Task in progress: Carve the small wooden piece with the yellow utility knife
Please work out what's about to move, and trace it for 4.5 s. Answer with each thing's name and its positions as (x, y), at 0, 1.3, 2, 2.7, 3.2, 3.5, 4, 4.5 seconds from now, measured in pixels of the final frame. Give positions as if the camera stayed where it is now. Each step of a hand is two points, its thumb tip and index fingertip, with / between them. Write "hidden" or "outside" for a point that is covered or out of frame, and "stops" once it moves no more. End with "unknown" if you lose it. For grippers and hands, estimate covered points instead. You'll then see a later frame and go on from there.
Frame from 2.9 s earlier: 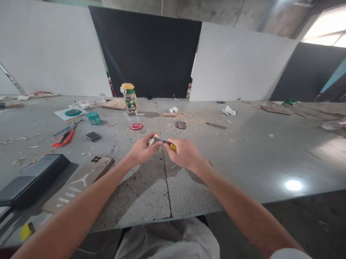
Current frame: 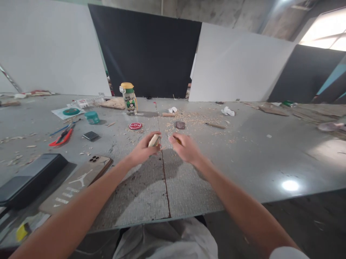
yellow utility knife: (175, 139) (165, 144) (179, 131) (164, 145) (166, 143) (177, 135) (168, 143) (166, 146)
left hand: (161, 147)/(162, 135) (154, 151)/(161, 138) (151, 147)/(157, 135) (151, 150)/(159, 134) (150, 149)/(159, 135) (148, 147)/(156, 134) (147, 148)/(156, 133) (147, 150)/(157, 135)
right hand: (169, 138)/(174, 146) (162, 145)/(163, 145) (177, 132)/(180, 138) (160, 146)/(163, 153) (162, 144)/(166, 148) (173, 136)/(178, 142) (163, 143)/(169, 151) (162, 147)/(166, 150)

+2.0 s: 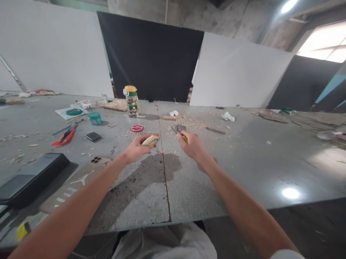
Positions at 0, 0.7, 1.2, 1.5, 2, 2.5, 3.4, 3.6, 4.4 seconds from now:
small painted wooden disc: (151, 141) (154, 144) (154, 143) (151, 141) (152, 143) (152, 145) (149, 149) (151, 147) (153, 146)
yellow utility knife: (181, 135) (167, 149) (168, 146) (180, 139) (171, 146) (168, 149) (185, 133) (188, 131) (169, 149)
left hand: (154, 150)/(160, 138) (154, 153)/(162, 138) (152, 151)/(162, 138) (150, 149)/(159, 137) (150, 151)/(158, 136) (149, 153)/(160, 139) (150, 158)/(162, 150) (149, 157)/(164, 144) (153, 151)/(161, 134)
right hand: (179, 135)/(182, 142) (163, 149)/(166, 157) (165, 147)/(169, 151) (176, 140)/(180, 146) (166, 147)/(171, 154) (165, 150)/(168, 154) (180, 136)/(182, 140) (186, 131)/(188, 138) (164, 151)/(168, 155)

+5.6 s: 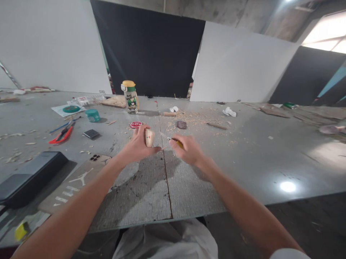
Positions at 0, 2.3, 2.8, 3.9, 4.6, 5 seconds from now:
yellow utility knife: (175, 141) (180, 137) (166, 149) (167, 148) (167, 149) (190, 130)
right hand: (170, 141)/(176, 148) (175, 136)/(178, 142) (161, 150)/(165, 153) (162, 150)/(167, 153) (162, 151)/(166, 152) (185, 131)/(188, 136)

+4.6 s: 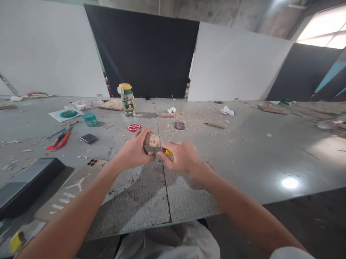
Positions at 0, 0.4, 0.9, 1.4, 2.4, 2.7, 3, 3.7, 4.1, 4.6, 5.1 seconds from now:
small painted wooden disc: (152, 142) (151, 144) (152, 144) (150, 143) (153, 151) (152, 148) (148, 143) (154, 146) (151, 147) (151, 147) (150, 142)
yellow utility knife: (164, 151) (187, 131) (166, 149) (169, 144) (169, 141) (172, 146) (173, 142) (170, 143) (165, 147) (164, 147) (188, 128)
left hand: (152, 155)/(153, 137) (153, 154)/(153, 135) (152, 156)/(153, 138) (151, 154)/(153, 135) (155, 153)/(163, 139) (154, 144)/(161, 135) (150, 143)/(160, 138) (163, 150)/(163, 148) (159, 149)/(162, 148) (157, 148)/(164, 145) (158, 146)/(160, 138)
right hand: (159, 154)/(164, 154) (182, 132)/(186, 137) (161, 152)/(165, 155) (164, 146)/(170, 146) (166, 140)/(165, 144) (169, 137)/(168, 138) (172, 133)/(168, 134) (166, 145)/(161, 140) (163, 151)/(158, 145) (162, 150)/(158, 144) (187, 128)/(185, 124)

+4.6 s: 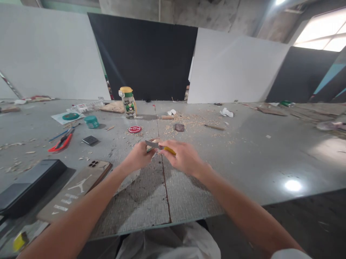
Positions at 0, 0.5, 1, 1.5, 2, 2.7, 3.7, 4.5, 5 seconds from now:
yellow utility knife: (164, 148) (187, 129) (163, 139) (165, 148) (165, 147) (167, 143) (163, 149) (165, 144) (164, 149)
left hand: (157, 150)/(163, 147) (157, 147)/(160, 140) (158, 146)/(160, 140) (158, 150)/(157, 141) (158, 148)/(157, 139) (159, 143)/(156, 137) (160, 149)/(160, 139) (158, 146)/(160, 135) (159, 148)/(160, 139)
right hand: (162, 152)/(158, 146) (186, 130)/(184, 126) (160, 141)/(160, 140) (161, 151)/(162, 151) (162, 149)/(163, 150) (165, 145)/(167, 145) (159, 154)/(156, 147) (162, 149)/(161, 145) (159, 154)/(158, 153)

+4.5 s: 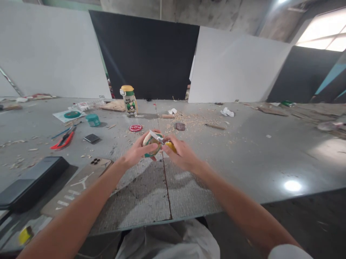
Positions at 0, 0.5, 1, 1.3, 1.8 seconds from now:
right hand: (163, 148)/(162, 144) (160, 152)/(160, 152) (160, 150)/(162, 149) (164, 145)/(165, 144) (159, 152)/(161, 151)

